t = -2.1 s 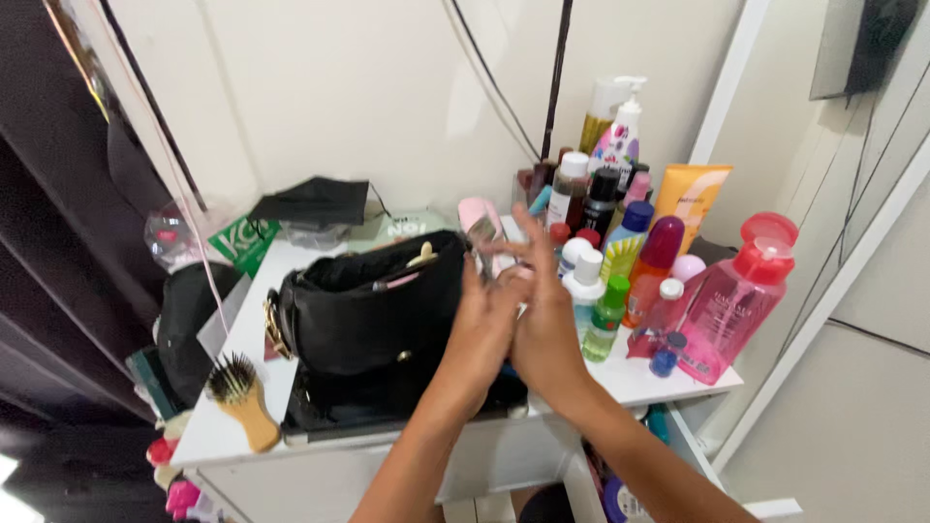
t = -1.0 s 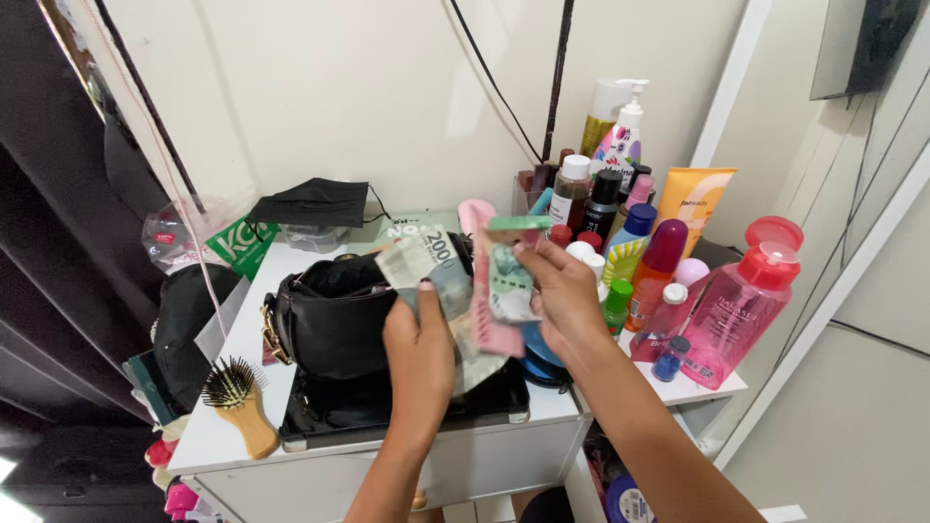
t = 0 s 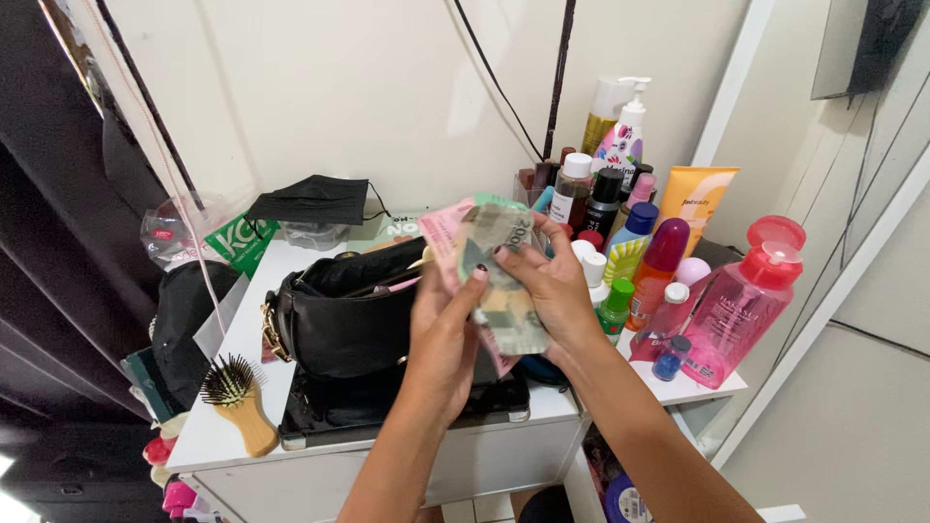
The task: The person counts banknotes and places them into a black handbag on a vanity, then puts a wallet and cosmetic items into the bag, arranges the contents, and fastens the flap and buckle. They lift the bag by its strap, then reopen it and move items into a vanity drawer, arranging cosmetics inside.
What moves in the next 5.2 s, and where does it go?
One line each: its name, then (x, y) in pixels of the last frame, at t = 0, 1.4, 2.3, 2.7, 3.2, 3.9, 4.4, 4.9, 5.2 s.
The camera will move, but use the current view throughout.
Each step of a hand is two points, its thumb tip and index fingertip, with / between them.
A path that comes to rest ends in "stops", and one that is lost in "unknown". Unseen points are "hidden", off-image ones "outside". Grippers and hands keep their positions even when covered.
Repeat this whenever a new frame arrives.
bunch of banknotes: (494, 279) (471, 288) (491, 293) (525, 266) (529, 286) (516, 302) (487, 318) (485, 317) hidden
blue zip coin purse: (541, 369) (541, 369) (541, 369) (541, 369) (542, 333) (500, 324) (490, 324) (497, 329) (498, 329)
left hand: (477, 279)/(470, 255) (445, 275)/(468, 283) (453, 283)/(476, 289) (453, 293)/(456, 279) (520, 337)/(528, 300) (503, 358)/(507, 309) (500, 345)/(497, 303) (498, 340)/(494, 307) (499, 335)/(500, 289)
right hand: (506, 256)/(524, 222) (492, 258)/(481, 239) (509, 263)/(504, 265) (529, 270)/(527, 263) (541, 288)/(534, 264) (525, 298)/(529, 281) (518, 311)/(497, 300) (516, 317)/(500, 309) (527, 304)/(509, 296)

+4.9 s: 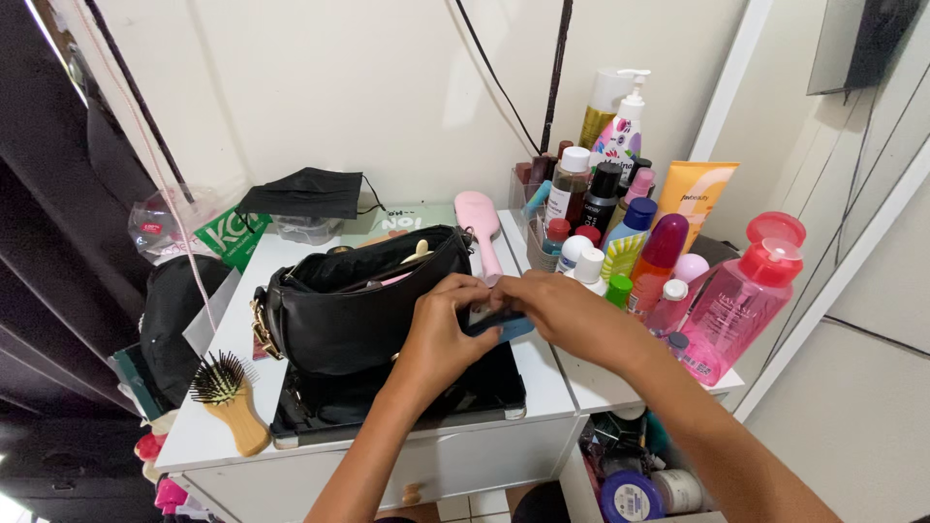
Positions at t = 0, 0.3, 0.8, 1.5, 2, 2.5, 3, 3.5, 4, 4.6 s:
blue zip coin purse: (498, 323) (500, 323) (496, 337) (450, 213) (454, 240) (462, 254) (463, 295) (461, 289) (435, 290) (456, 293)
left hand: (497, 333)/(493, 299) (498, 328)/(499, 281) (487, 318)/(481, 304) (491, 264)/(463, 207) (469, 292)/(450, 231) (468, 283)/(463, 222) (482, 308)/(472, 276) (465, 294)/(461, 270) (465, 296)/(449, 267) (441, 294)/(444, 265)
right hand: (515, 309)/(499, 302) (526, 296)/(509, 289) (515, 331)/(511, 307) (479, 203)/(492, 176) (482, 290)/(491, 240) (486, 279)/(486, 251) (446, 312)/(461, 285) (468, 256)/(479, 257) (449, 271)/(460, 257) (465, 299)/(454, 257)

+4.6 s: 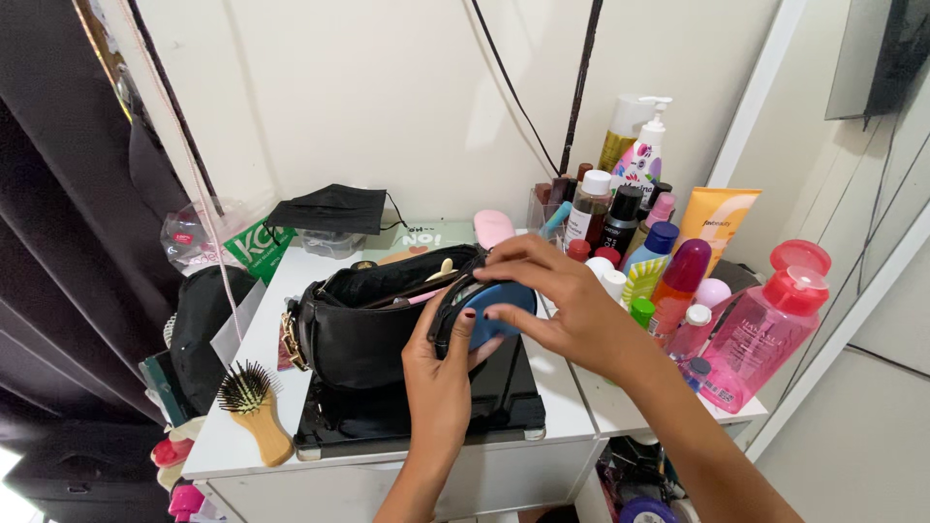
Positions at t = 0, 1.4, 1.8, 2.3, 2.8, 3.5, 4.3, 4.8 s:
blue zip coin purse: (488, 311) (459, 323) (480, 302) (468, 294) (415, 233) (409, 297) (390, 301) (388, 306)
black handbag: (375, 323) (375, 323) (375, 323) (375, 323) (391, 316) (386, 330) (380, 342) (385, 336)
left hand: (465, 310)/(466, 282) (477, 319)/(471, 292) (482, 321)/(474, 281) (443, 283)/(442, 268) (434, 370)/(378, 302) (408, 414)/(403, 323) (395, 417)/(401, 339) (389, 419)/(405, 333)
right hand: (489, 317)/(480, 275) (463, 304)/(473, 291) (502, 272)/(512, 266) (500, 278)/(479, 236) (419, 246)/(404, 209) (432, 301)/(423, 271) (430, 333)/(434, 305) (420, 336)/(415, 316)

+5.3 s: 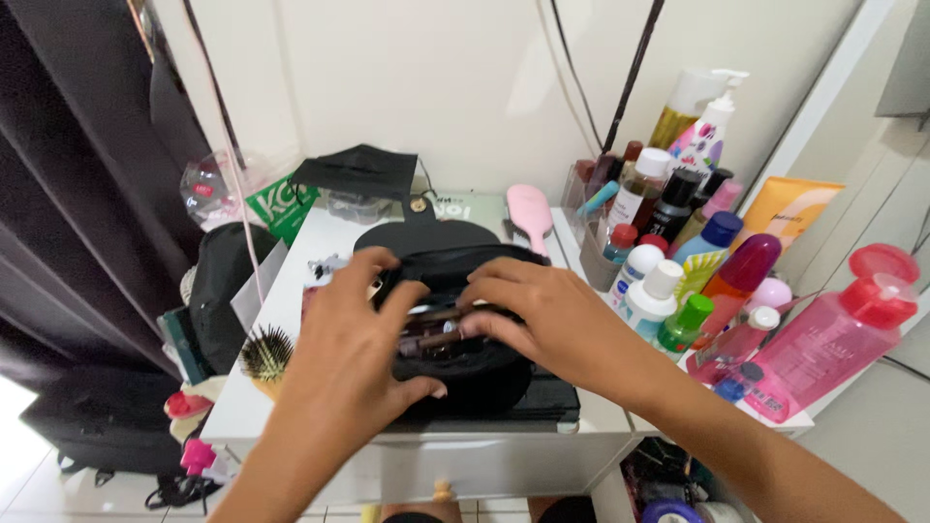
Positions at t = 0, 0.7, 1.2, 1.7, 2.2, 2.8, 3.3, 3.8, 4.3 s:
black handbag: (442, 327) (443, 298) (453, 300) (457, 299) stops
small white drawer: (676, 482) (676, 482) (676, 482) (676, 482) (676, 482) (676, 482) (676, 482) (678, 470) (690, 512)
left hand: (439, 399)/(419, 292) (426, 306)/(390, 264) (439, 262)/(414, 222) (447, 263)/(417, 228) (474, 255)/(431, 210) (558, 228)/(574, 224) (583, 241)/(594, 201) outside outside
right hand: (472, 329)/(471, 310) (482, 294)/(477, 266) (586, 221)/(585, 212) (617, 214)/(600, 197) (591, 215)/(592, 216) (757, 198)/(725, 184) (768, 348)/(760, 326) outside outside

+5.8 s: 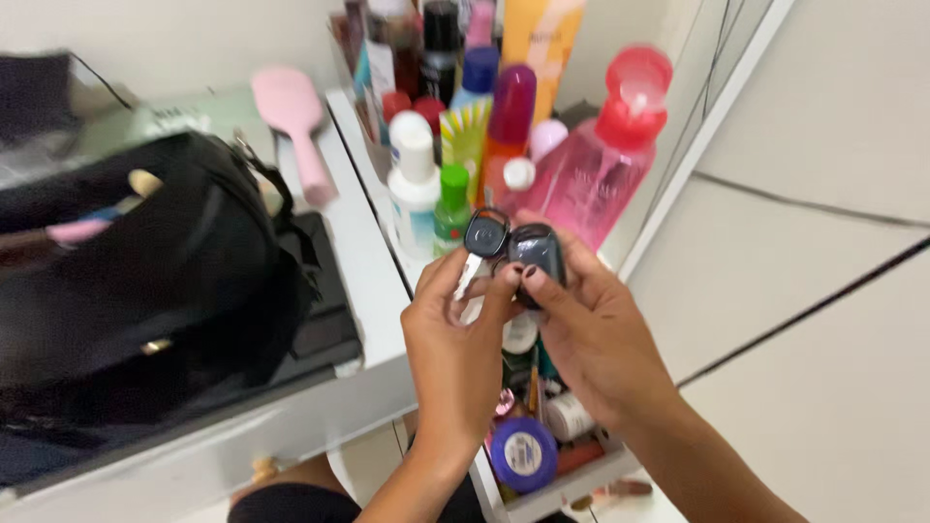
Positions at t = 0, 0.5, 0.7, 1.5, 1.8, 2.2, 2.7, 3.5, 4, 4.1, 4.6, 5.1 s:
black handbag: (124, 269) (124, 269) (124, 269) (175, 282) (149, 282) (114, 270) stops
key with black fob: (513, 254) (348, 188) (131, 97) outside hidden hidden hidden hidden hidden hidden hidden hidden
shiny pink rose-shaped case: (503, 402) (503, 402) (503, 402) (503, 402) (503, 402) (503, 402) (503, 402) (489, 402) (498, 395) (511, 389) (483, 256) (438, 209)
left hand: (517, 270)/(503, 234) (339, 243)/(293, 133) (148, 253)/(11, 120) (28, 226)/(40, 221) (13, 212)/(38, 212) outside (498, 412)/(507, 394) (452, 403)/(459, 393) (506, 417)/(499, 387) (515, 402)/(507, 374) (460, 268)/(471, 233) (415, 234)/(410, 182)
right hand: (532, 271)/(521, 216) (367, 202)/(352, 174) (201, 144)/(205, 124) outside outside (99, 226)/(71, 203) (509, 384)/(502, 376) (499, 419)/(515, 406) (511, 411)/(519, 388) (522, 402)/(528, 386) (534, 270)/(506, 234) (465, 244)/(459, 191)

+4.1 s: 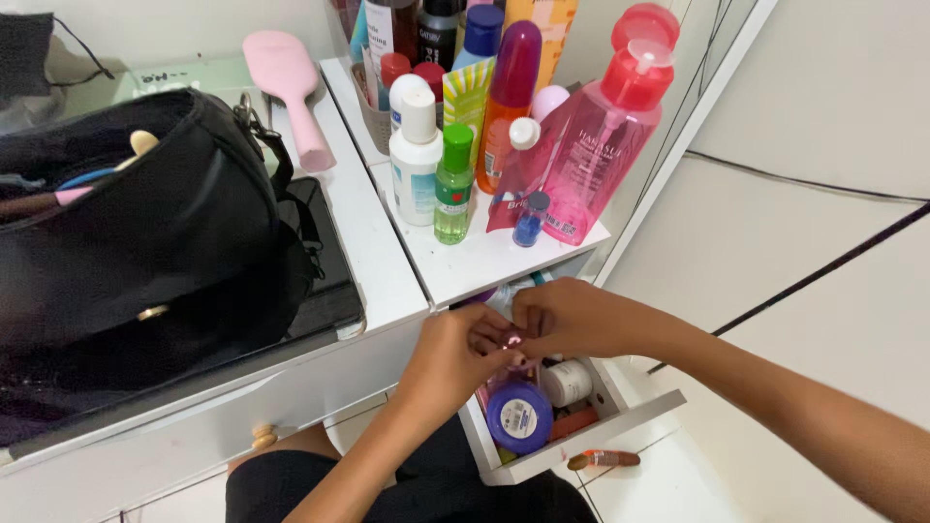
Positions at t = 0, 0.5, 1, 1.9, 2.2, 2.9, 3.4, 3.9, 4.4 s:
black handbag: (128, 218) (128, 218) (128, 218) (162, 249) (179, 249) (143, 227) stops
shiny pink rose-shaped case: (513, 344) (491, 203) (448, 149) (45, 158) (68, 160) stops
round jar with blue lid: (519, 417) (519, 417) (519, 417) (519, 417) (519, 417) (519, 417) (521, 417) (523, 307) (520, 333)
left hand: (517, 356)/(509, 331) (469, 214)/(478, 183) (427, 175)/(418, 127) outside/(17, 145) outside (177, 285)/(175, 264) (489, 407)/(487, 387) (513, 330)/(499, 308) (476, 366)/(490, 323)
right hand: (524, 357)/(530, 343) (541, 216)/(512, 184) (477, 185)/(468, 135) (54, 127)/(44, 115) (97, 130)/(123, 135) (446, 262)/(429, 259) (529, 430)/(512, 383) (531, 292)/(529, 320) (525, 325)/(522, 329)

